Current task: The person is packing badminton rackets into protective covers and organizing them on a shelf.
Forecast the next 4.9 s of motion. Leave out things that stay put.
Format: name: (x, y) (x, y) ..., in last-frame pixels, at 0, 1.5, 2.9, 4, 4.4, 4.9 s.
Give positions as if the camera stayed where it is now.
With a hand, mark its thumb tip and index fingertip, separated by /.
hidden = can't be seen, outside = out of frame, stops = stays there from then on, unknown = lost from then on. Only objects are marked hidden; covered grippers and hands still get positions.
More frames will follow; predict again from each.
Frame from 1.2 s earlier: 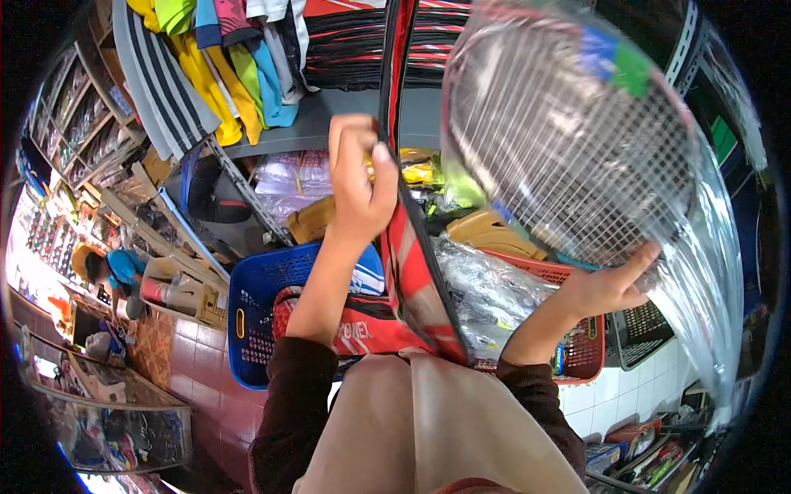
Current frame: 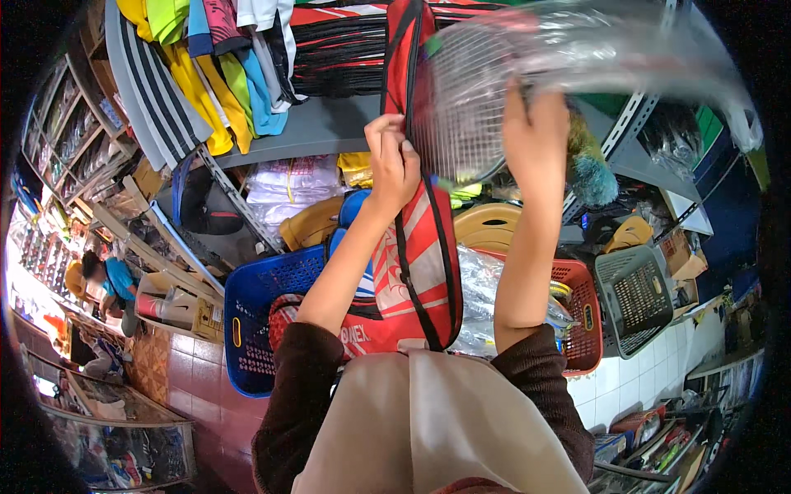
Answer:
plastic-wrapped badminton racket: (538, 68) (381, 132) (399, 108) (397, 62) (391, 67) hidden
red Yonex racket cover: (412, 204) (397, 179) (403, 148) (386, 143) (373, 141) (358, 141)
left hand: (407, 144)/(403, 140) (342, 130)/(351, 121) outside outside outside outside
right hand: (510, 82)/(522, 98) (383, 261)/(382, 251) (393, 25)/outside outside outside outside

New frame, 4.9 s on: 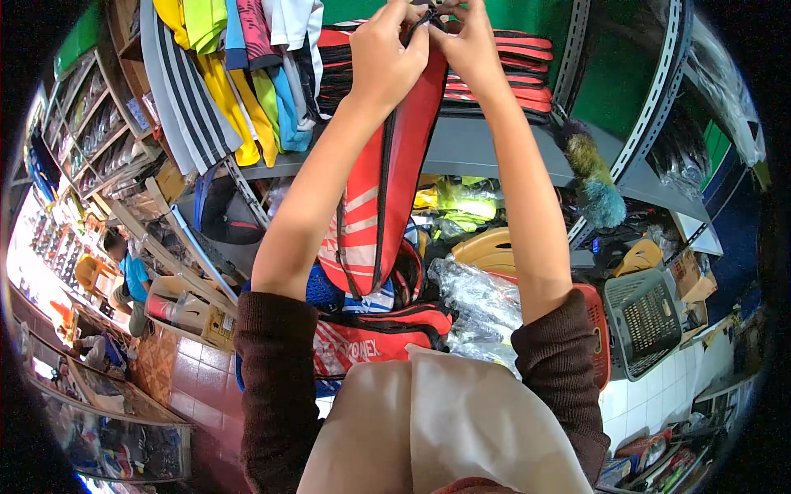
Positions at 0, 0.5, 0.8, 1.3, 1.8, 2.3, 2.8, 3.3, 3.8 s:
red Yonex racket cover: (384, 161) (394, 153) (393, 158) (388, 161) (376, 157) (368, 169) (408, 185) (440, 209) (438, 208)
left hand: (423, 19)/(415, 15) (402, 1)/(395, 3) (405, 1)/(414, 17) (396, 5)/(404, 17) outside outside outside (450, 125)/(440, 108) (440, 125)/(434, 120)
right hand: (427, 18)/(444, 10) (433, 4)/outside (424, 9)/outside (420, 1)/(417, 3) (438, 18)/(439, 12) (426, 221)/(425, 211) (462, 258)/(459, 247) (454, 197)/(455, 190) (450, 290)/(449, 280)

